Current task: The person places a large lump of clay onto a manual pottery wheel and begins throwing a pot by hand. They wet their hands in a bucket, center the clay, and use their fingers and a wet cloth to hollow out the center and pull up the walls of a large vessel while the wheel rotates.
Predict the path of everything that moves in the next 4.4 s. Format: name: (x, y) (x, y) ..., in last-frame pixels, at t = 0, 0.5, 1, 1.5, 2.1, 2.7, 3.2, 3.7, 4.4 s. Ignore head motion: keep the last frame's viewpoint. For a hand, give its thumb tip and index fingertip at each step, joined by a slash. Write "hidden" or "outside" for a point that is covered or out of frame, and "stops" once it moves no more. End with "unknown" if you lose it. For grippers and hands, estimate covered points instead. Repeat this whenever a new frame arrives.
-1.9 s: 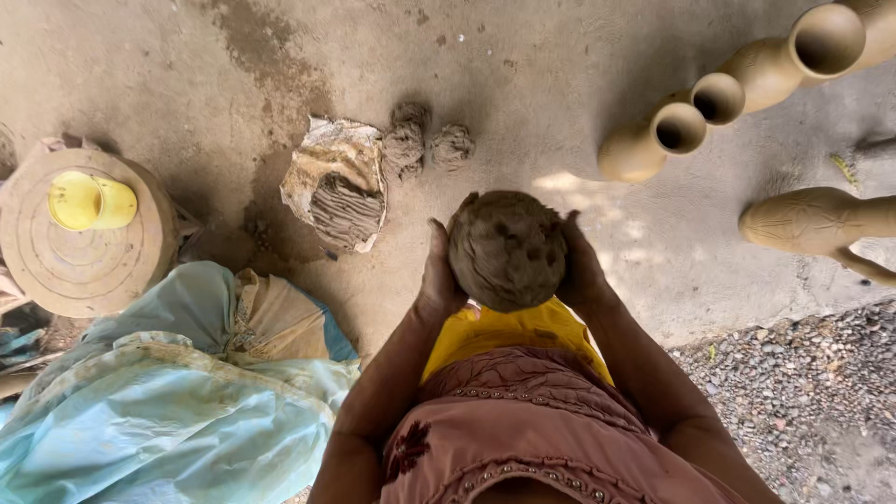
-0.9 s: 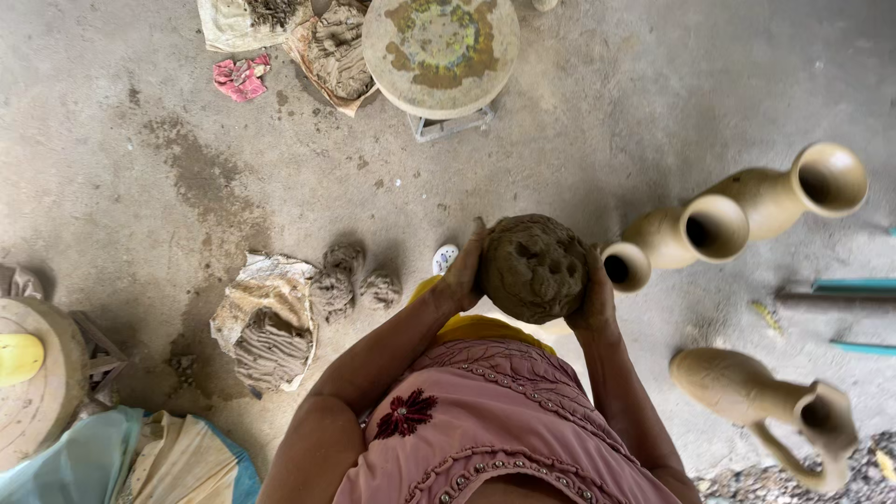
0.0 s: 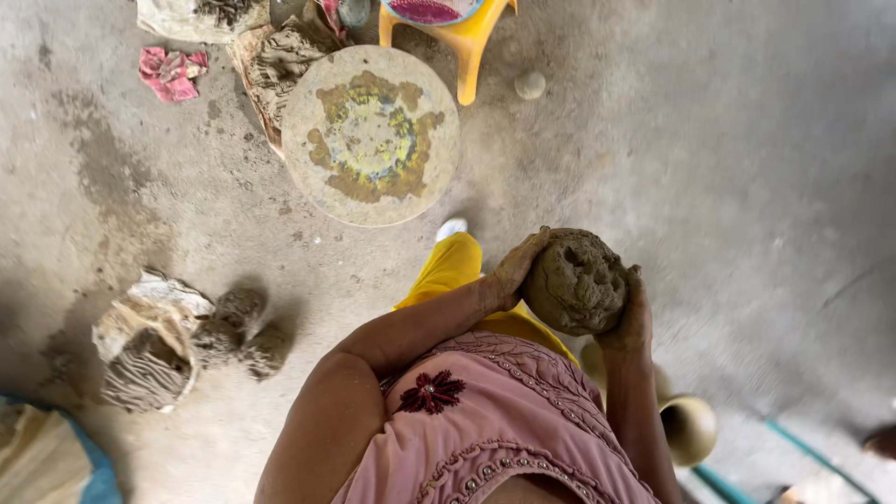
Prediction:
large lump of clay: (575, 281) (504, 40) outside outside (85, 24) (160, 174) (195, 272) (185, 268) (128, 241)
left hand: (547, 230)/(565, 235) (478, 24)/(521, 58) outside (81, 84)/(125, 75) (157, 116)/(171, 104) (228, 222)/(242, 219) (250, 290)/(253, 298) (245, 286)/(247, 295) (245, 303)/(249, 319)
right hand: (639, 272)/(608, 261) (577, 69)/(548, 65) outside (126, 19)/(127, 44) (154, 74)/(171, 90) (182, 195)/(208, 204) (230, 258)/(233, 266) (214, 261)/(220, 274) (148, 236)/(133, 237)

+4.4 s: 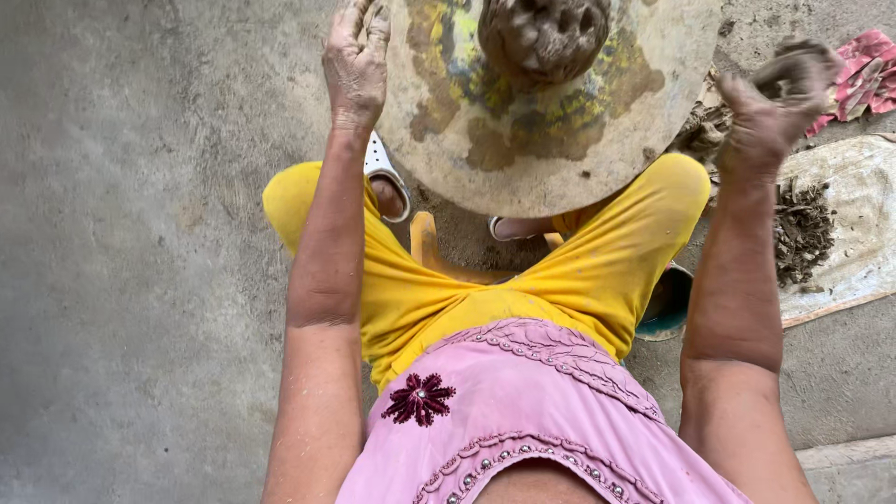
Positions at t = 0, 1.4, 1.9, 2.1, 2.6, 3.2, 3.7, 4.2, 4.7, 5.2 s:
large lump of clay: (543, 31) (543, 31) (543, 31) (543, 31) (543, 31) (566, 27) (550, 57) (571, 57) (561, 64) (553, 65)
round paint-stained pottery wheel: (546, 63) (546, 63) (546, 63) (546, 63) (546, 63) (546, 63) (546, 63) (546, 63) (546, 63) (537, 93)
small yellow plastic chair: (473, 263) (498, 270) (499, 252) (510, 265) (503, 236) stops
left hand: (382, 17)/outside (504, 266)/(489, 267) (508, 263)/(495, 262) (515, 271)/(503, 269) (525, 245)/(513, 238) (488, 60)/(489, 39) (507, 5)/(517, 14) (526, 24)/(531, 1) (537, 50)/(523, 1) (400, 59)/(344, 44)
right hand: (739, 81)/(767, 64) (730, 80)/(757, 53) (700, 86)/(735, 60) (691, 25)/outside (765, 111)/(779, 102) (564, 70)/(593, 23) (613, 49)/(594, 40) (638, 55)/(645, 39) (613, 83)/(619, 61) unknown

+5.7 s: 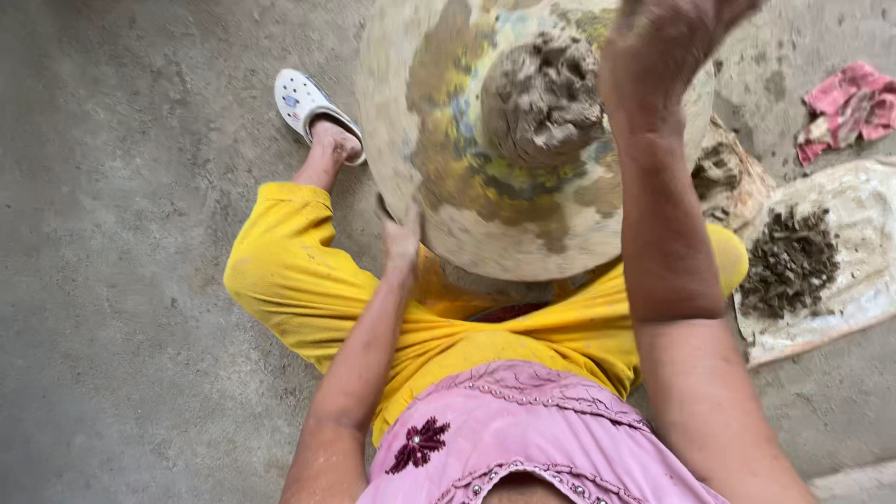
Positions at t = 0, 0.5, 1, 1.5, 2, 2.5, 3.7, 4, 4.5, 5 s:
large lump of clay: (546, 98) (560, 114) (547, 136) (554, 128) (540, 137) (553, 135) (539, 145) (532, 146) (541, 133) (545, 121)
round paint-stained pottery wheel: (532, 112) (555, 119) (538, 132) (538, 125) (530, 142) (546, 136) (536, 142) (529, 141) (531, 129) (524, 128)
left hand: (419, 198)/(382, 189) (410, 223)/(400, 215) (380, 190)/(359, 183) (369, 114)/(335, 104) (366, 108)/(342, 103) (393, 217)/(363, 209) (369, 223)/(379, 216) (363, 228)/(362, 223) (382, 196)/(361, 183) (382, 180)/(359, 166)
right hand: outside (616, 24)/outside (599, 51)/(598, 4) (611, 18)/outside (574, 66)/(582, 11) (588, 45)/outside (593, 53)/outside (571, 53)/outside (553, 61)/(542, 17) (558, 121)/(630, 88)

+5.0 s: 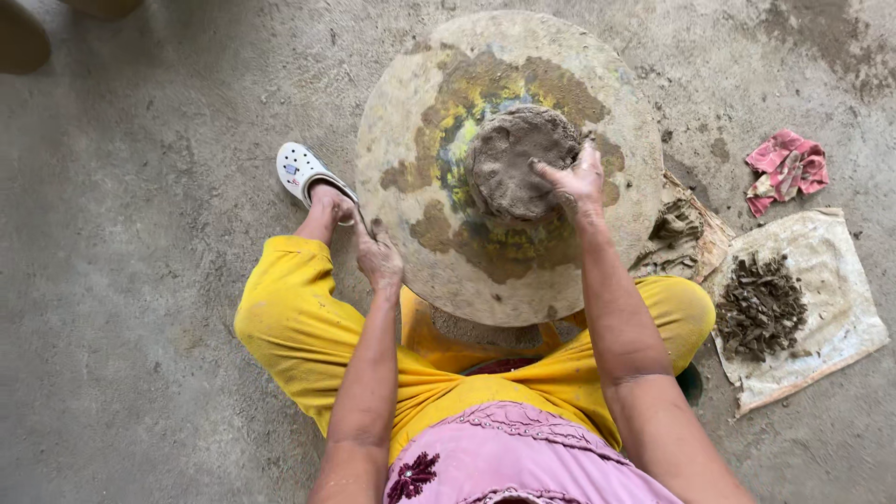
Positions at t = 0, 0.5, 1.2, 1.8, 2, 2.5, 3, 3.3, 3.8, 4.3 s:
large lump of clay: (524, 164) (510, 166) (511, 151) (504, 153) (505, 157) (499, 159) stops
left hand: (378, 219)/(355, 208) (363, 185)/(340, 180) (379, 211)/(348, 210) (389, 234)/(370, 234) (390, 240)/(371, 244) (384, 242)/(368, 238) (367, 228)/(359, 222) (389, 257)/(380, 251) (363, 233)/(354, 229) (406, 273)/(391, 268)
right hand: (535, 164)/(593, 136) (517, 169)/(558, 128) (522, 151)/(583, 91) (521, 131)/(534, 108) (512, 142)/(551, 76) (516, 143)/(537, 116) (507, 159)/(567, 97) (516, 153)/(543, 116) (499, 170)/(551, 98) (511, 146)/(525, 116)

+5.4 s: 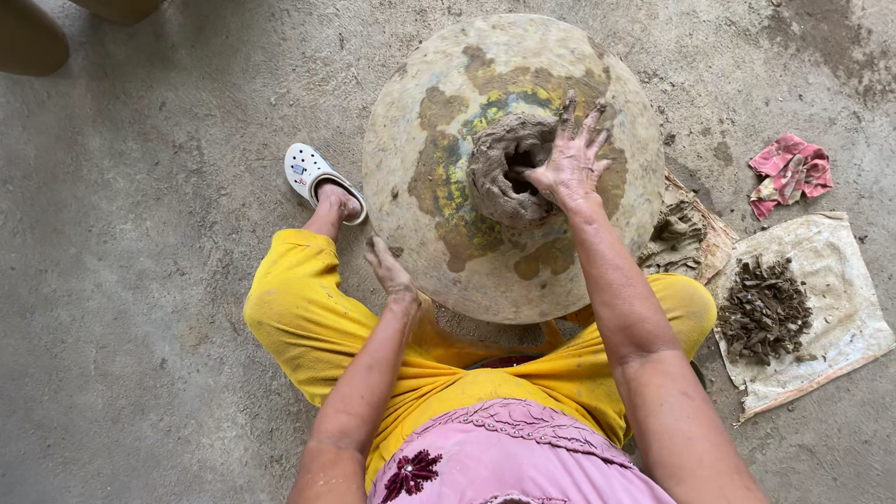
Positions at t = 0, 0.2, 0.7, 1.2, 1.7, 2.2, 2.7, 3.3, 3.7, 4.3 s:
left hand: (383, 243)/(378, 236) (388, 251)/(381, 245) (406, 270)/(391, 267) (422, 280)/(406, 279) (381, 242)/(384, 239) (432, 287)/(426, 284) (416, 266)/(395, 276) (441, 281)/(405, 281) (504, 318)/(484, 315) (529, 333)/(543, 344)
right hand: (512, 172)/(568, 97) (523, 164)/(558, 112) (527, 160)/(551, 102) (536, 158)/(563, 113) (524, 167)/(585, 93) (539, 145)/(553, 107) (522, 163)/(570, 104) (514, 173)/(553, 93) (514, 167)/(555, 90) (516, 167)/(541, 90)

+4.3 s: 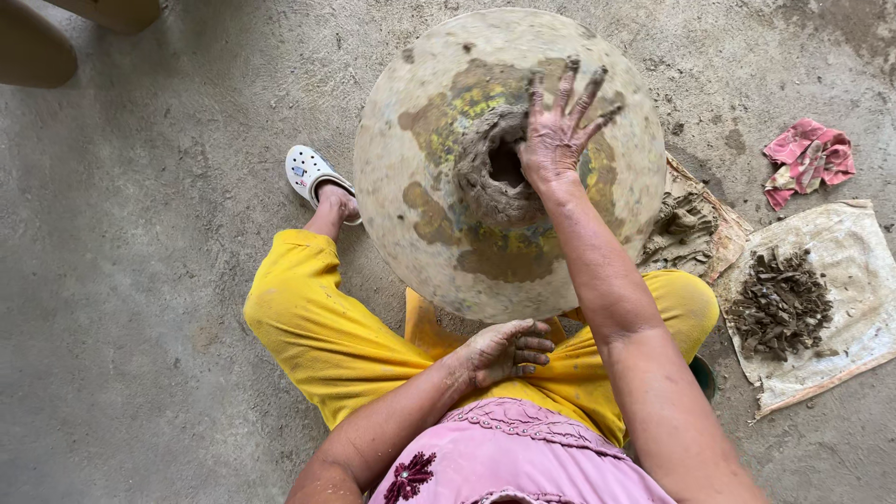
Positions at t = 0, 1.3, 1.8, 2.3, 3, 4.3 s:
large lump of clay: (505, 165) (532, 149) (528, 138) (530, 139) (528, 148) (527, 146)
round paint-stained pottery wheel: (510, 165) (515, 151) (512, 147) (519, 149) (518, 151) (508, 154)
left hand: (529, 320)/(544, 330) (404, 192)/(352, 195) (533, 325)/(531, 316) (537, 330)/(535, 318) (394, 189)/(354, 193) (370, 178)/(353, 172)
right hand: (513, 152)/(536, 72) (574, 199)/(577, 180) (557, 203)/(568, 180) (557, 202)/(569, 182) (565, 202)/(572, 180) (567, 206)/(571, 182)

